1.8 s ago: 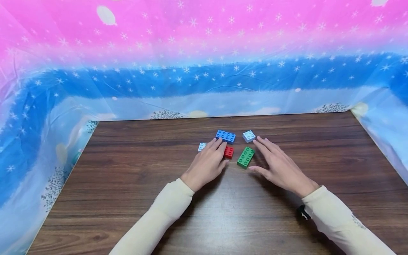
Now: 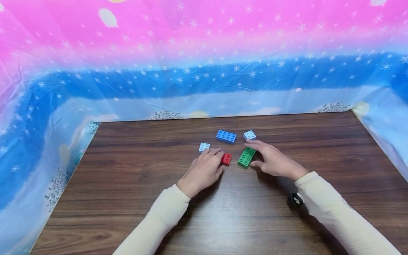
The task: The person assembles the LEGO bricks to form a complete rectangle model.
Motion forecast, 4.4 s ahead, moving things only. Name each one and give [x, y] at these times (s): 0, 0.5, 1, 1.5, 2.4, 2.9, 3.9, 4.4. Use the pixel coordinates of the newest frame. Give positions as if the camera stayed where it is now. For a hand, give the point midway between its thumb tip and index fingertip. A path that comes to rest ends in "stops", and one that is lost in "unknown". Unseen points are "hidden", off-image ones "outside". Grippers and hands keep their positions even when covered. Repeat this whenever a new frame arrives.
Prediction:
right hand: [243, 152] [244, 152] [244, 155] [244, 156] [245, 159] stops

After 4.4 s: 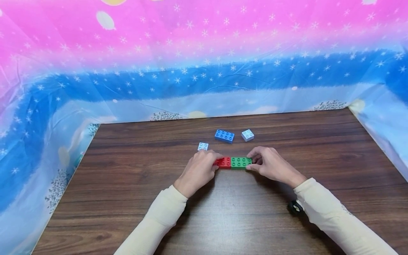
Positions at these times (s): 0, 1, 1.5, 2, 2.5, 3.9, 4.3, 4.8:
left hand: [216, 161] [216, 161] [213, 159] [207, 156] [206, 156] [208, 154] stops

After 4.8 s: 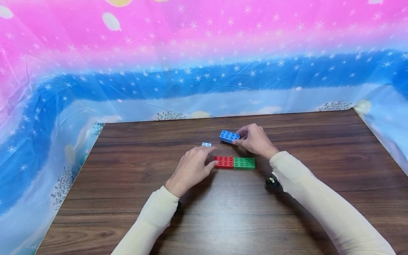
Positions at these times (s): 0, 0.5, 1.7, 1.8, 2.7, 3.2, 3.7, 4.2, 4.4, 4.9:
blue 2x4 brick: [230, 137] [235, 140] [237, 149] [237, 150] [235, 157] stops
left hand: [213, 154] [214, 154] [216, 156] [217, 156] [220, 156] [222, 157] stops
right hand: [230, 138] [235, 141] [239, 149] [238, 150] [236, 156] stops

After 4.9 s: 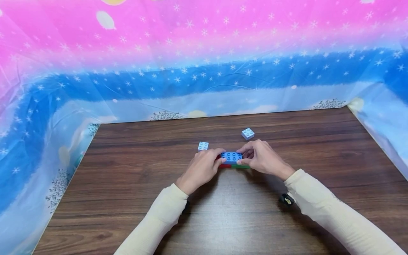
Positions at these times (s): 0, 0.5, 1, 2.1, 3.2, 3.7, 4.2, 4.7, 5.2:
right hand: [232, 157] [232, 156] [232, 157] [232, 158] [232, 156] [239, 142] [244, 136] stops

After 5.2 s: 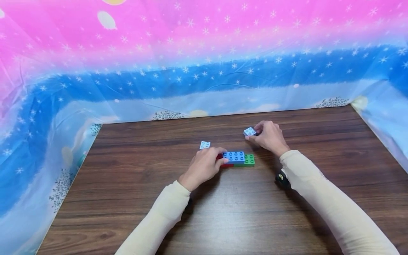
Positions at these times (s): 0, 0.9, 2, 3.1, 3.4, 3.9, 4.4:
light blue 2x2 brick: [250, 132] [249, 133] [252, 141] [250, 153] [250, 155] stops
right hand: [245, 133] [245, 133] [248, 141] [247, 152] stops

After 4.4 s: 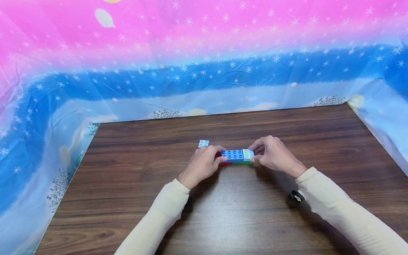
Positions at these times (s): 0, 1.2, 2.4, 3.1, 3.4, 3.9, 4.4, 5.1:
left hand: [222, 154] [222, 154] [222, 153] [218, 149] [208, 144] [202, 143] stops

